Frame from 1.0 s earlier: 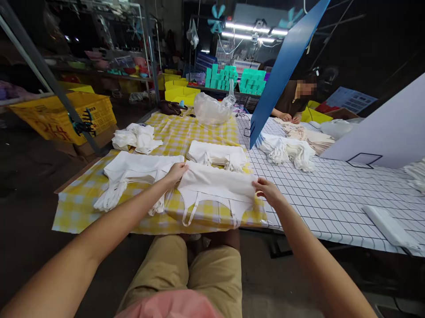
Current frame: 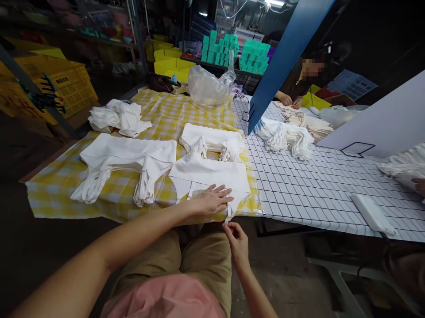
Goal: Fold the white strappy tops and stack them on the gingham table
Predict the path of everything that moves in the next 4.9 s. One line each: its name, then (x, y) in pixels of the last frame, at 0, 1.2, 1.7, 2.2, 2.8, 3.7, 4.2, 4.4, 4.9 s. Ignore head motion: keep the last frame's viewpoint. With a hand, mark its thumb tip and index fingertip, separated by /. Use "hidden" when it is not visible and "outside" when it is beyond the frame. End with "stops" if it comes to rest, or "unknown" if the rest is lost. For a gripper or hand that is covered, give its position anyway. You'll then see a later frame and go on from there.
white strappy top: (210, 178) (212, 176) (211, 177) (212, 174) (221, 137) (210, 195) (210, 199) (211, 204) (223, 203)
left hand: (226, 207)/(233, 200) (183, 157)/(181, 155) (186, 160)/(183, 161) unknown
right hand: (225, 226)/(225, 228) (253, 178)/(255, 178) (242, 171)/(244, 175) (254, 170)/(252, 175) (283, 154)/(276, 158) (251, 211)/(247, 209) (259, 211)/(252, 210) (267, 213)/(259, 211) (292, 190)/(290, 192)

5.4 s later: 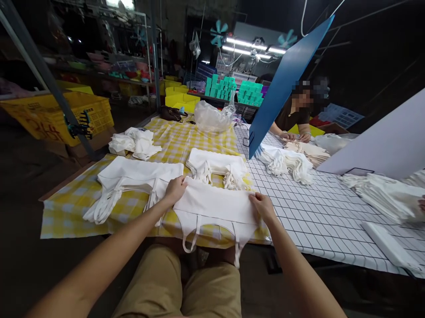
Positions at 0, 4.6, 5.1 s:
white strappy top: (216, 206) (230, 204) (221, 204)

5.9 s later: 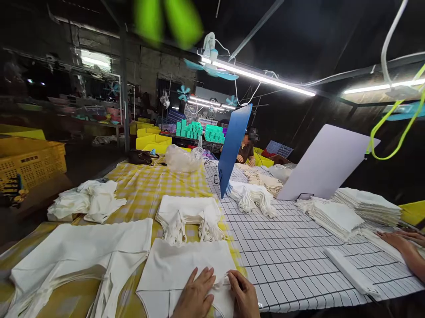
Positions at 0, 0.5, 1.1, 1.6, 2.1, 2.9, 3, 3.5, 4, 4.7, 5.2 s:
left hand: (211, 300)/(219, 279) (211, 282)/(217, 278) (212, 279)/(214, 279) (215, 283)/(215, 280) (192, 298)/(197, 276) (161, 293)/(175, 286) (161, 293)/(175, 285) (162, 293)/(175, 287) (162, 294)/(175, 287) (167, 292)/(175, 285) (167, 287)/(174, 284)
right hand: (229, 273)/(226, 276) (230, 273)/(228, 278) (231, 270)/(230, 276) (232, 269)/(231, 274) (224, 290)/(226, 297) outside outside outside outside outside outside

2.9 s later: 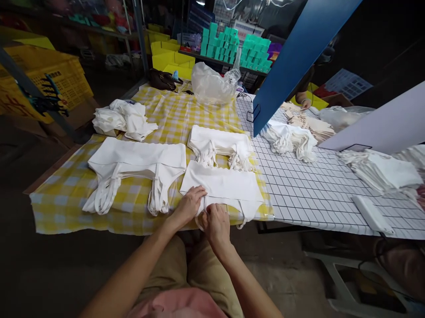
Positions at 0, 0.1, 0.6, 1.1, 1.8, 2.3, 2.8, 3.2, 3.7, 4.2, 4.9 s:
left hand: (199, 197)/(209, 195) (199, 197)/(209, 195) (200, 197)/(210, 196) (200, 197)/(210, 196) (203, 197)/(209, 194) (203, 194)/(209, 194) (208, 195)/(217, 189) (235, 200)/(241, 200) (238, 199)/(241, 198) stops
right hand: (207, 211)/(206, 214) (207, 212)/(207, 215) (219, 221)/(217, 217) (214, 249)/(213, 236) (224, 237)/(223, 226) (220, 237)/(216, 226) (246, 211)/(245, 208) (241, 203)/(240, 204) (243, 202)/(243, 206) (239, 203)/(243, 198) (250, 205)/(246, 205)

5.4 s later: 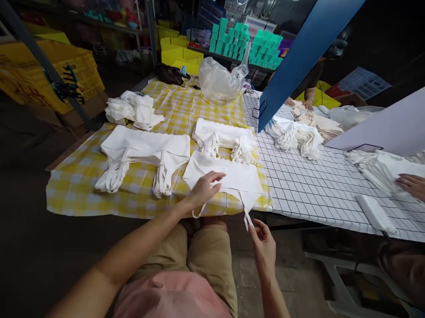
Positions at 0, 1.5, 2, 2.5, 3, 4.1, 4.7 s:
white strappy top: (223, 177) (226, 178) (223, 178) (243, 148) (229, 191) (234, 174) (235, 162)
left hand: (219, 185)/(227, 178) (192, 174)/(194, 164) (197, 159)/(194, 159) (202, 124)/(195, 126) (188, 191)/(196, 191) (192, 144)/(185, 147) (193, 137)/(189, 144)
right hand: (250, 224)/(253, 220) (274, 194)/(273, 192) (253, 170)/(257, 174) (293, 148)/(290, 152) (273, 202)/(268, 202) (280, 162)/(282, 167) (284, 152)/(285, 158)

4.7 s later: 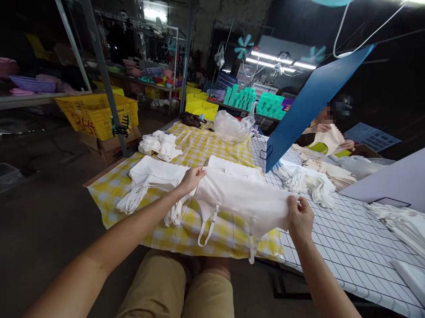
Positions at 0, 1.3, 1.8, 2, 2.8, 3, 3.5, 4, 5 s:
white strappy top: (242, 199) (149, 151) (169, 166) stops
white strappy top: (236, 168) (236, 168) (236, 168) (236, 168) (236, 168) (236, 168) (236, 168) (231, 169) (253, 151)
left hand: (206, 172)/(203, 177) (104, 140)/(103, 144) (141, 157)/(146, 153) (140, 155)/(145, 154) (151, 164)/(152, 160) (155, 162)/(156, 160) (207, 156)/(208, 156) (212, 156)/(214, 156) (218, 130)/(218, 132)
right hand: (289, 195)/(290, 202) (205, 168)/(206, 179) (200, 171)/(200, 175) (201, 169)/(200, 173) (194, 172)/(193, 171) (202, 169)/(199, 168) (258, 171)/(260, 174) (259, 171)/(256, 170) (294, 153)/(291, 158)

